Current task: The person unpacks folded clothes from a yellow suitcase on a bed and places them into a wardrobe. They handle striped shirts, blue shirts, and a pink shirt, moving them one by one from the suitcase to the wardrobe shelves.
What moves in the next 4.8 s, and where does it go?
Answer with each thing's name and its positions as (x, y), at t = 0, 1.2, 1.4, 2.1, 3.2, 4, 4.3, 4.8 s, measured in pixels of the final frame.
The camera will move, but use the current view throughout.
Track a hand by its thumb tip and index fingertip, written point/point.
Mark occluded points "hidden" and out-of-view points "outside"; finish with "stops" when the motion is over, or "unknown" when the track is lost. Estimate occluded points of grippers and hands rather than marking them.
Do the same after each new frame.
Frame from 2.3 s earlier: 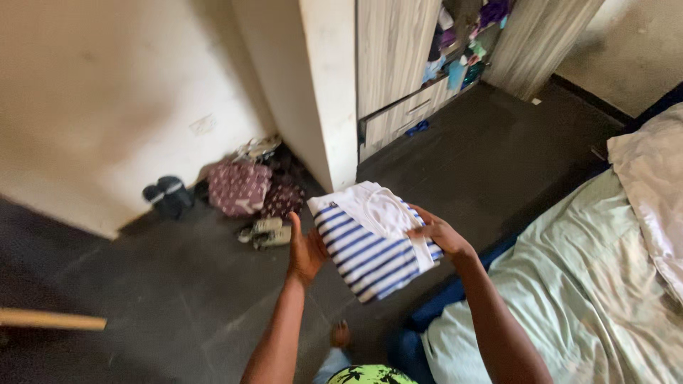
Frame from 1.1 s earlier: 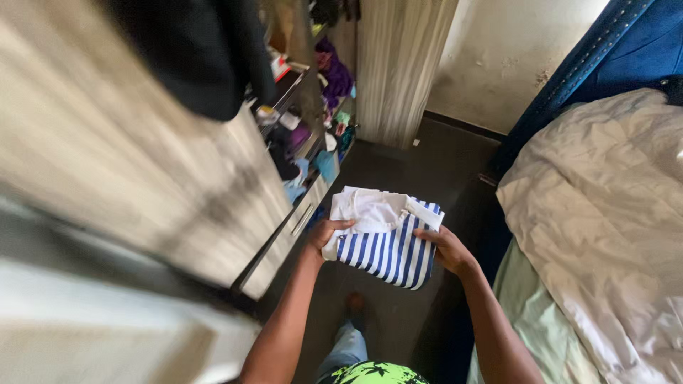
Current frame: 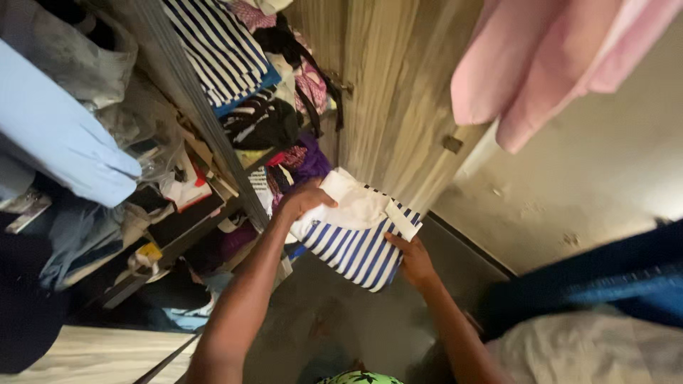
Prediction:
blue and white striped shirt: (354, 229) (298, 114) (291, 117) (289, 115) (308, 75) hidden hidden hidden
left hand: (333, 204)/(327, 184) (284, 88)/(260, 68) (282, 88)/(257, 69) (276, 80)/(256, 63) (305, 197)/(290, 178) outside outside outside
right hand: (387, 236)/(386, 227) (306, 149)/(303, 128) (339, 93)/(354, 63) (280, 72)/(270, 60) (327, 194)/(312, 172) (236, 328)/(231, 330) outside outside

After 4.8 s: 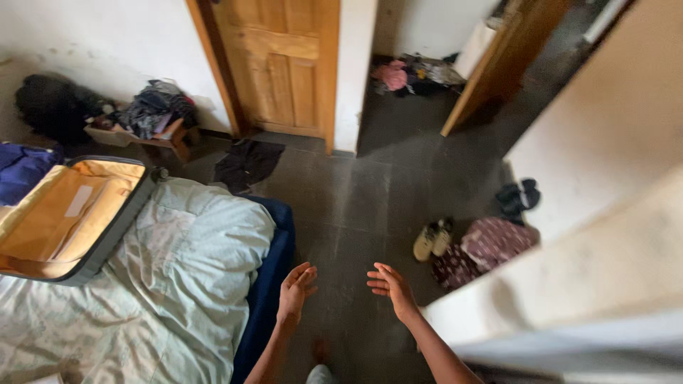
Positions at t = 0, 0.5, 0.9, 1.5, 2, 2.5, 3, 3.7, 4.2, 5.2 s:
folded navy blue shirt: (21, 173) (21, 173) (21, 173) (21, 173) (21, 173) (21, 173) (21, 173) (34, 160) (33, 157) (1, 139)
left hand: (308, 270)/(307, 263) (290, 165)/(292, 168) (253, 113)/(256, 119) (169, 68)/(172, 75) (82, 59)/(86, 69) (30, 83)/(36, 90) (7, 117)/(17, 133) (0, 129)/(19, 143) outside outside
right hand: (383, 268)/(376, 264) (342, 157)/(336, 162) (310, 97)/(306, 107) (204, 39)/(202, 52) (112, 26)/(113, 41) (25, 35)/(31, 51) (3, 100)/outside outside outside outside

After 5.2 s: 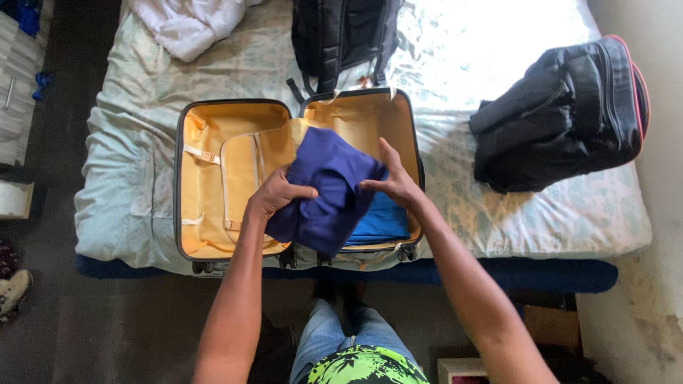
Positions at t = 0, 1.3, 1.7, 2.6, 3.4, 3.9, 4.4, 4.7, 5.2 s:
folded navy blue shirt: (326, 191) (76, 306) (4, 315) outside outside outside outside outside outside
left hand: (315, 193)/(317, 165) outside/(8, 316) outside outside outside outside outside outside outside
right hand: (363, 187)/(383, 141) (52, 291)/(57, 288) outside outside outside outside outside outside outside

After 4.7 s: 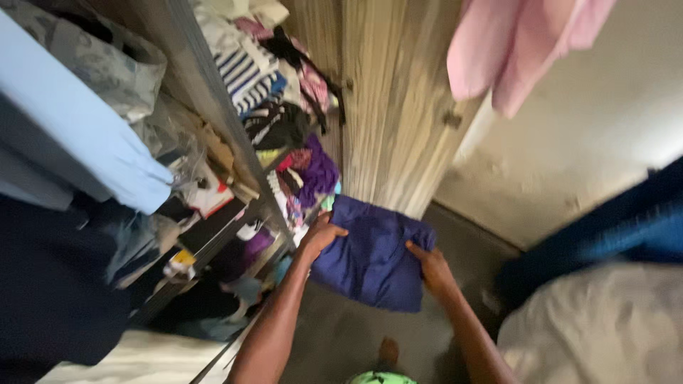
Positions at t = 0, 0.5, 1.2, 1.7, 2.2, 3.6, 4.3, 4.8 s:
folded navy blue shirt: (371, 254) (361, 207) (325, 99) (307, 130) (307, 121) (330, 90) hidden hidden
left hand: (345, 232)/(344, 219) (332, 184)/(328, 176) (288, 60)/(277, 46) (272, 91)/(265, 84) (278, 87)/(270, 73) (329, 197)/(313, 186) (298, 362)/(292, 351) outside
right hand: (410, 246)/(404, 247) (400, 206)/(389, 204) (352, 138)/(350, 123) (320, 162)/(320, 156) (326, 119)/(318, 110) (347, 190)/(343, 160) (317, 287)/(305, 285) outside

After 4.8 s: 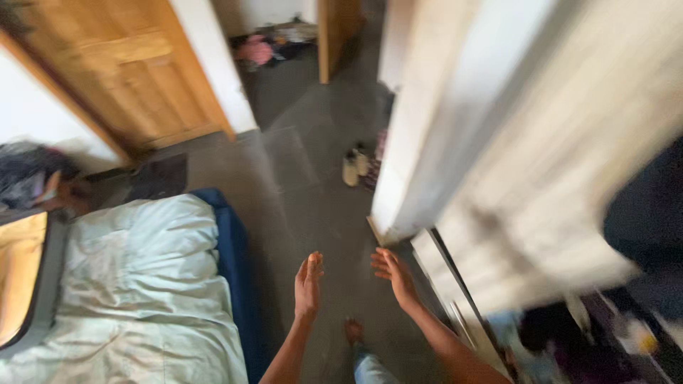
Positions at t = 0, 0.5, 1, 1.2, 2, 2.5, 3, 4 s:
left hand: (311, 257)/(315, 252) (235, 157)/(241, 164) (184, 90)/(194, 101) (164, 77)/(173, 87) (49, 56)/(61, 69) outside outside outside
right hand: (388, 253)/(377, 249) (300, 132)/(293, 142) (242, 65)/(234, 81) (219, 49)/(214, 66) (83, 18)/(85, 39) outside outside outside

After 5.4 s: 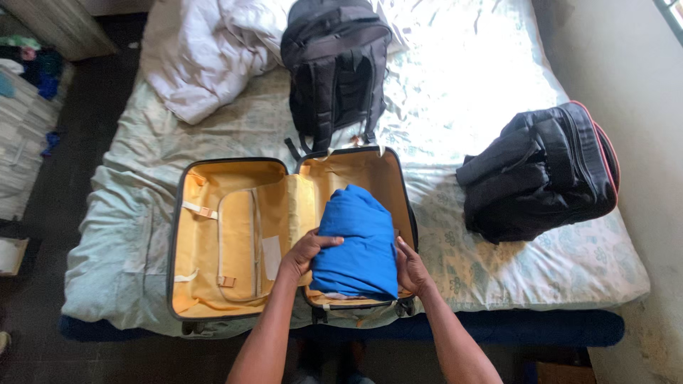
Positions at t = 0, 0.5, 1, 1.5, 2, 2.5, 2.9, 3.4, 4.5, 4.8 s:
folded bright blue garment: (355, 244) (318, 227) (253, 261) (134, 357) (26, 383) outside outside outside outside outside
left hand: (340, 238)/(343, 230) (245, 250)/(290, 225) (211, 279)/(217, 261) outside/(69, 369) outside outside outside outside outside outside
right hand: (400, 238)/(381, 240) (356, 233)/(347, 227) (316, 251)/(281, 253) (153, 300)/(131, 317) (3, 354)/(18, 367) outside outside outside outside outside

